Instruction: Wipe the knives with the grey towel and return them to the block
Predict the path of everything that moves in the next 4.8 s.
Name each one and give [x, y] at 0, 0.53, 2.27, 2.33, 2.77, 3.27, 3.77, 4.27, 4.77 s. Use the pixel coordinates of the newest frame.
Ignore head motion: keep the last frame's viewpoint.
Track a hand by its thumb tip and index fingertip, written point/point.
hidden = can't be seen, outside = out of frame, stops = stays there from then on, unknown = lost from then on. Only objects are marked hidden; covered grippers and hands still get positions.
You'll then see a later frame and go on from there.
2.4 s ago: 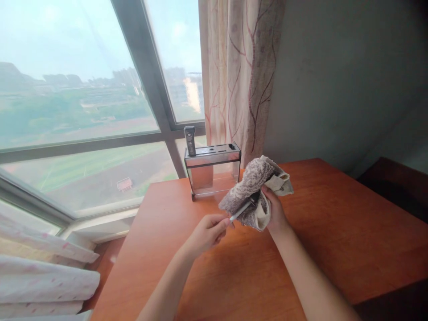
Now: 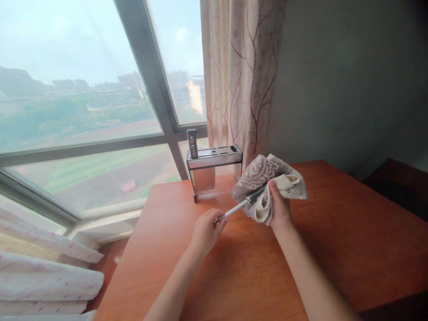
grey patterned towel: [267, 185] [270, 184] [276, 183] [278, 182] [279, 184] [263, 186] [257, 189] stops
black-handled sharpening steel: [243, 203] [242, 203] [254, 210] [254, 208] [243, 201] [250, 206] [244, 202] [249, 208] [247, 206]
left hand: [228, 219]/[226, 223] [223, 217]/[224, 223] [240, 225]/[242, 237] [240, 224]/[241, 235] [224, 219]/[225, 218] [237, 220]/[240, 235] [232, 219]/[231, 226] [238, 223]/[242, 234] [238, 222]/[237, 233]
right hand: [271, 182]/[274, 176] [277, 181]/[274, 172] [289, 180]/[278, 172] [287, 180]/[283, 171] [273, 178]/[280, 177] [282, 180]/[265, 174] [265, 184]/[261, 176] [265, 185]/[259, 178] [262, 189]/[260, 178]

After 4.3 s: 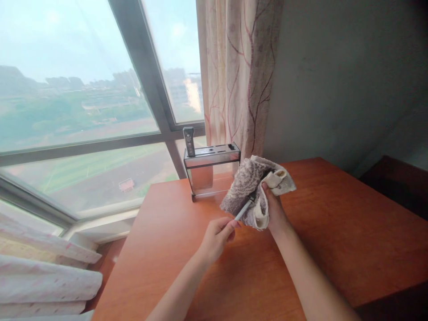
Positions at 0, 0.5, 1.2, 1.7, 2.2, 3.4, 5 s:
black-handled sharpening steel: [247, 206] [245, 205] [242, 210] [245, 209] [245, 206] [242, 200] [235, 204]
left hand: [236, 221]/[239, 232] [236, 220]/[235, 231] [234, 222]/[231, 233] [238, 222]/[239, 234] [234, 218]/[236, 232] [227, 217]/[228, 220] [227, 218]/[226, 227]
right hand: [263, 183]/[257, 176] [259, 187]/[257, 176] [256, 183]/[243, 181] [261, 186]/[254, 178] [261, 185]/[259, 175] [272, 181]/[257, 176] [259, 196]/[261, 187]

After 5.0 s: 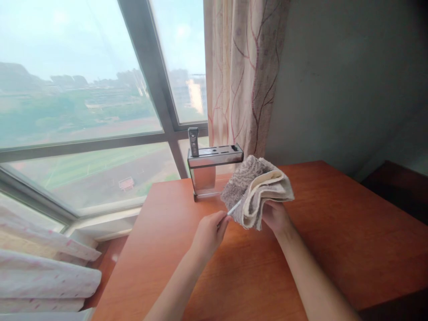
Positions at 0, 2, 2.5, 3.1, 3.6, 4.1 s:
grey patterned towel: [255, 190] [265, 187] [266, 190] [256, 197] [249, 203] [241, 208]
black-handled sharpening steel: [237, 205] [232, 207] [242, 204] [238, 201] [227, 193] [219, 188]
left hand: [229, 218]/[227, 228] [223, 217]/[223, 218] [231, 216]/[233, 228] [230, 214]/[232, 226] [219, 210]/[220, 213] [215, 205]/[216, 209]
right hand: [261, 197]/[263, 188] [268, 186]/[271, 183] [268, 190]/[261, 187] [250, 197]/[253, 187] [247, 200]/[248, 191] [251, 200]/[244, 203]

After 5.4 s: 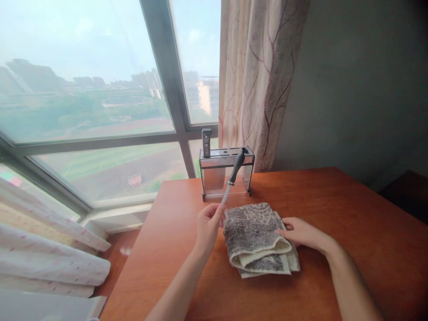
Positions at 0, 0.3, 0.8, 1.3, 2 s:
left hand: [224, 205]/[226, 212] [224, 205]/[227, 206] [231, 208]/[234, 217] [233, 209]/[234, 213] [237, 185]/[236, 182]
right hand: [273, 229]/[275, 231] [267, 204]/[268, 208] [233, 204]/[228, 202] [234, 204]/[229, 202] [229, 209]/[224, 208]

